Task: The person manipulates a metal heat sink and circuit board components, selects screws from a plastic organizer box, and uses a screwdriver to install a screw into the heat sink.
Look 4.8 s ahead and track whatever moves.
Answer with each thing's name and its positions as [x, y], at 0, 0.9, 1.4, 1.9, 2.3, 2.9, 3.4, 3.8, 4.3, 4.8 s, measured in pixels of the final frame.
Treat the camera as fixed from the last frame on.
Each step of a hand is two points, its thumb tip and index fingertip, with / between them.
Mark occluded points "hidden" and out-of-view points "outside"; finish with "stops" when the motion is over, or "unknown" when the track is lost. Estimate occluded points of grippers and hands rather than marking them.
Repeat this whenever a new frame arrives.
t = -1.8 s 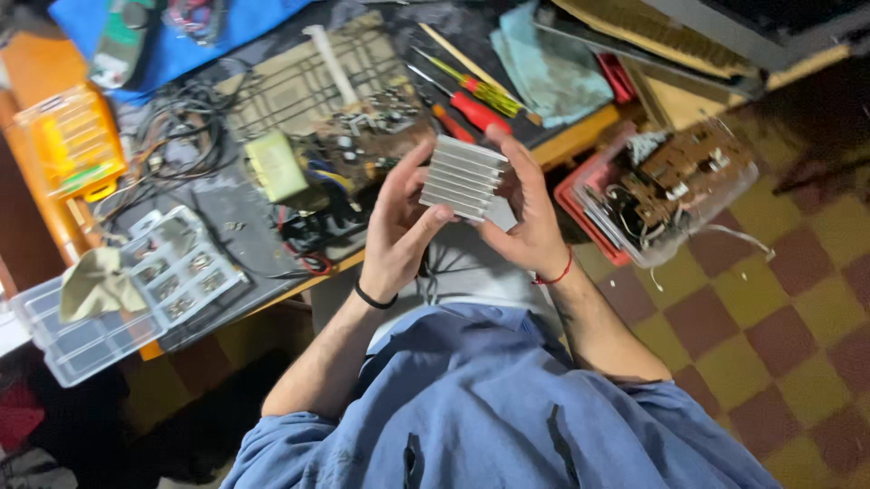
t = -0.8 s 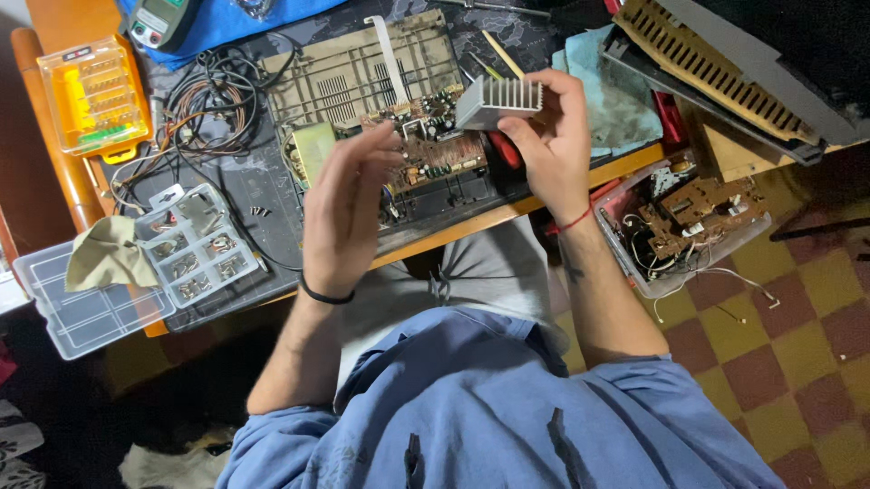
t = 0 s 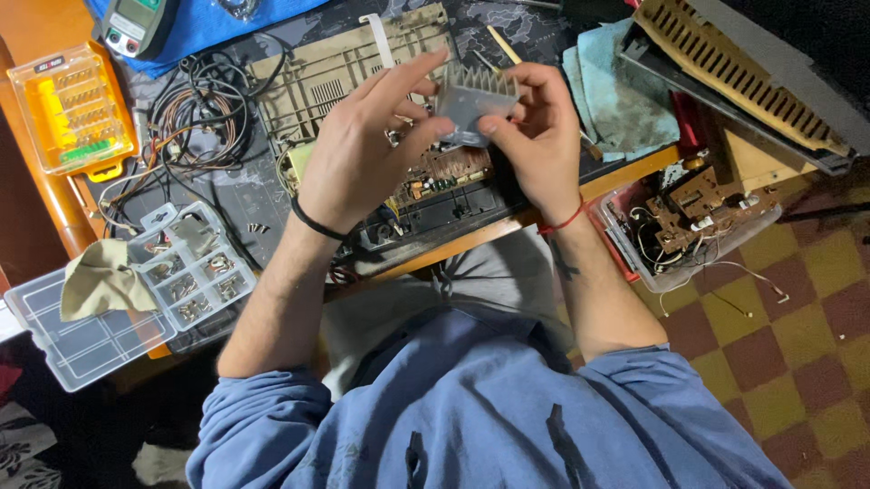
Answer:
finned aluminum heat sink: [476, 105] [463, 111] [456, 112] [462, 110] [465, 111] [449, 112] [467, 147] stops
left hand: [446, 128]/[444, 56] [466, 183]/[455, 84] [457, 135]/[430, 102] [450, 135]/[435, 101] [447, 133]/[435, 92] [456, 144]/[445, 84] [465, 172]/[472, 123] [448, 157]/[458, 125] [445, 167]/[452, 134] [451, 171]/[456, 136]
right hand: [481, 122]/[506, 79] [478, 148]/[485, 149] [491, 128]/[482, 88] [482, 126]/[485, 80] [481, 134]/[491, 90] [475, 149]/[468, 141] [487, 163]/[491, 120] [484, 154]/[479, 114] [484, 156]/[482, 116] [489, 170]/[489, 123]

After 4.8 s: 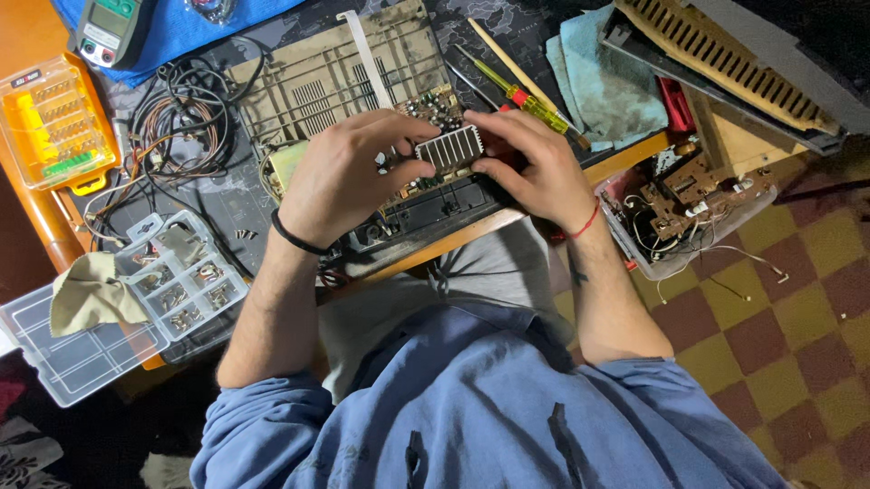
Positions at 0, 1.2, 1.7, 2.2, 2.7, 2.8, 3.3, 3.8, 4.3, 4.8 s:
finned aluminum heat sink: [450, 149] [446, 147] [449, 152] [451, 161] [457, 192] [457, 192] [456, 190] [454, 153] [449, 143] [448, 143]
left hand: [433, 170]/[437, 133] [398, 162]/[385, 119] [394, 202]/[368, 138] [425, 201]/[395, 92] [413, 205]/[401, 110] [406, 205]/[403, 116] [408, 206]/[406, 124] [423, 195]/[404, 108] [443, 194]/[423, 113] [433, 181]/[421, 138]
right hand: [474, 166]/[471, 118] [466, 178]/[474, 113] [454, 175]/[458, 128] [458, 175]/[463, 134] [485, 178]/[477, 165] [484, 174]/[475, 166] [480, 173]/[472, 160] [460, 162]/[468, 124] [461, 164]/[475, 130] [462, 162]/[475, 125]

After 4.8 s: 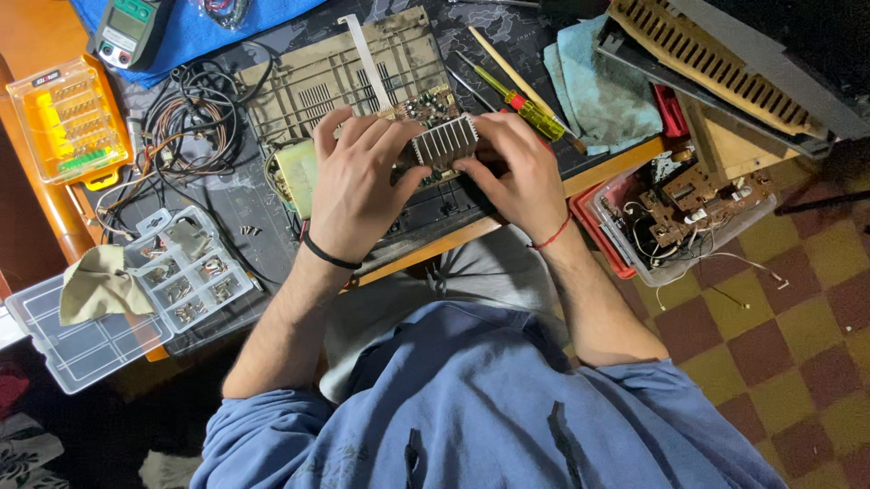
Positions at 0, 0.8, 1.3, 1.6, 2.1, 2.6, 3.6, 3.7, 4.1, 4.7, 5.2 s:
left hand: [429, 179]/[418, 136] [389, 239]/[397, 225] [366, 277]/[361, 257] [257, 293]/[252, 274] [187, 300]/[183, 284] [177, 307]/[173, 280] [170, 311]/[178, 296] [179, 310]/[184, 293] [163, 315]/[164, 290] [143, 322]/[150, 299] [155, 308]/[162, 291]
right hand: [457, 161]/[470, 125] [530, 169]/[536, 141] [440, 247]/[429, 236] [355, 278]/[335, 270] [276, 302]/[256, 293] [246, 302]/[227, 286] [255, 291]/[245, 277] [258, 291]/[246, 278] [256, 292]/[245, 279] [258, 289]/[247, 279] [260, 286]/[252, 278]

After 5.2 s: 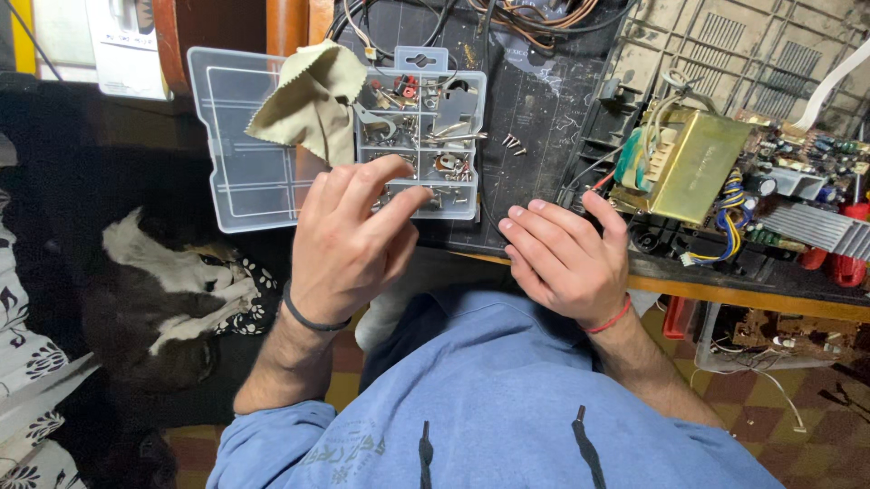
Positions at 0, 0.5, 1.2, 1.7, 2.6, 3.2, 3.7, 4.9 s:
left hand: [397, 207]/[422, 195] [454, 188]/[453, 194] [467, 191]/[471, 172] [464, 186]/[467, 173] [474, 198]/[477, 172] [443, 191]/[439, 193] [466, 202]/[453, 211] [537, 176]/[512, 175]

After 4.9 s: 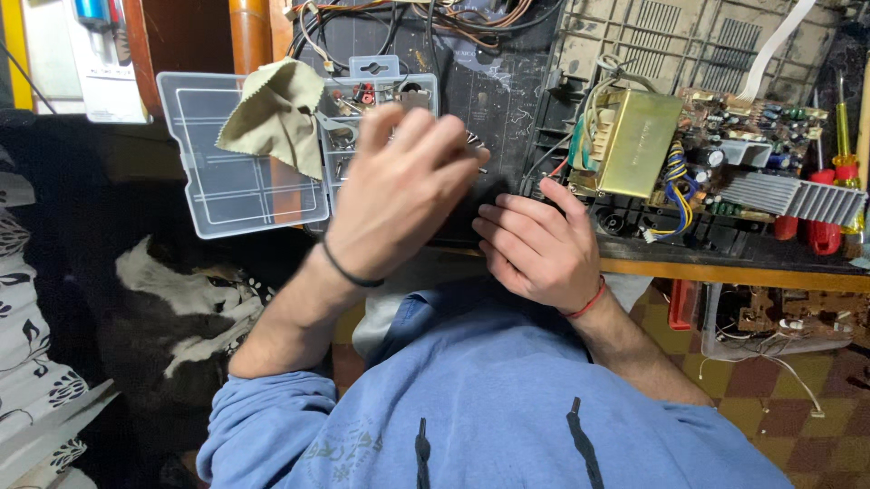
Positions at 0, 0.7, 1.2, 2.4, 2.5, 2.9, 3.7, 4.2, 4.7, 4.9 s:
left hand: [489, 162]/[468, 164] [436, 185]/[422, 205] [430, 176]/[450, 152] [433, 186]/[423, 194] [428, 187]/[423, 192] [431, 173]/[440, 153] [433, 175]/[432, 183] [452, 145]/[449, 166] [476, 154]/[467, 167] [474, 151]/[467, 164]

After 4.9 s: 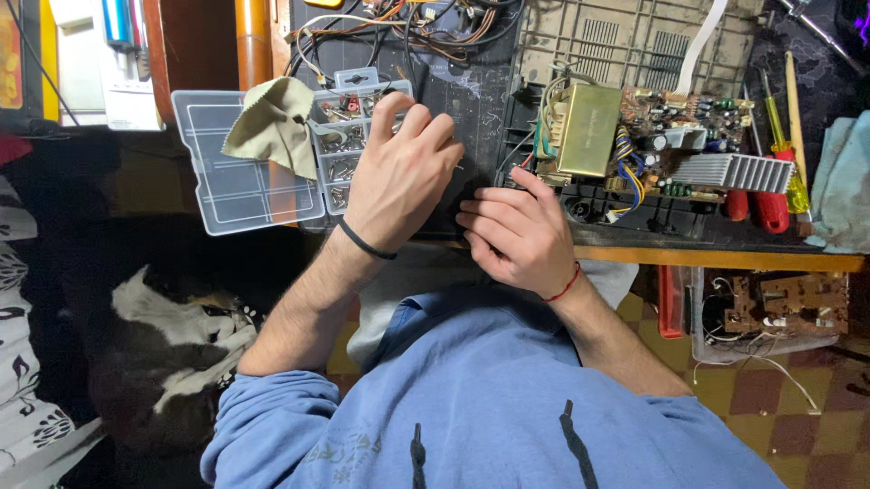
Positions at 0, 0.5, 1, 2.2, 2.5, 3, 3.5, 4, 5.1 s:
left hand: [450, 146]/[445, 158] [362, 143]/[356, 129] [329, 185]/[359, 179] [389, 163]/[374, 177] [399, 171]/[398, 152] [397, 163]/[399, 147] [381, 159]/[375, 175] [388, 171]/[378, 183] [681, 200]/[721, 155]
right hand: [463, 229]/[457, 219] [464, 226]/[454, 216] [457, 224]/[448, 211] [457, 226]/[450, 213] [459, 226]/[452, 213] [460, 227]/[453, 213] [460, 226]/[453, 214] [460, 226]/[453, 215] [723, 252]/[689, 239]

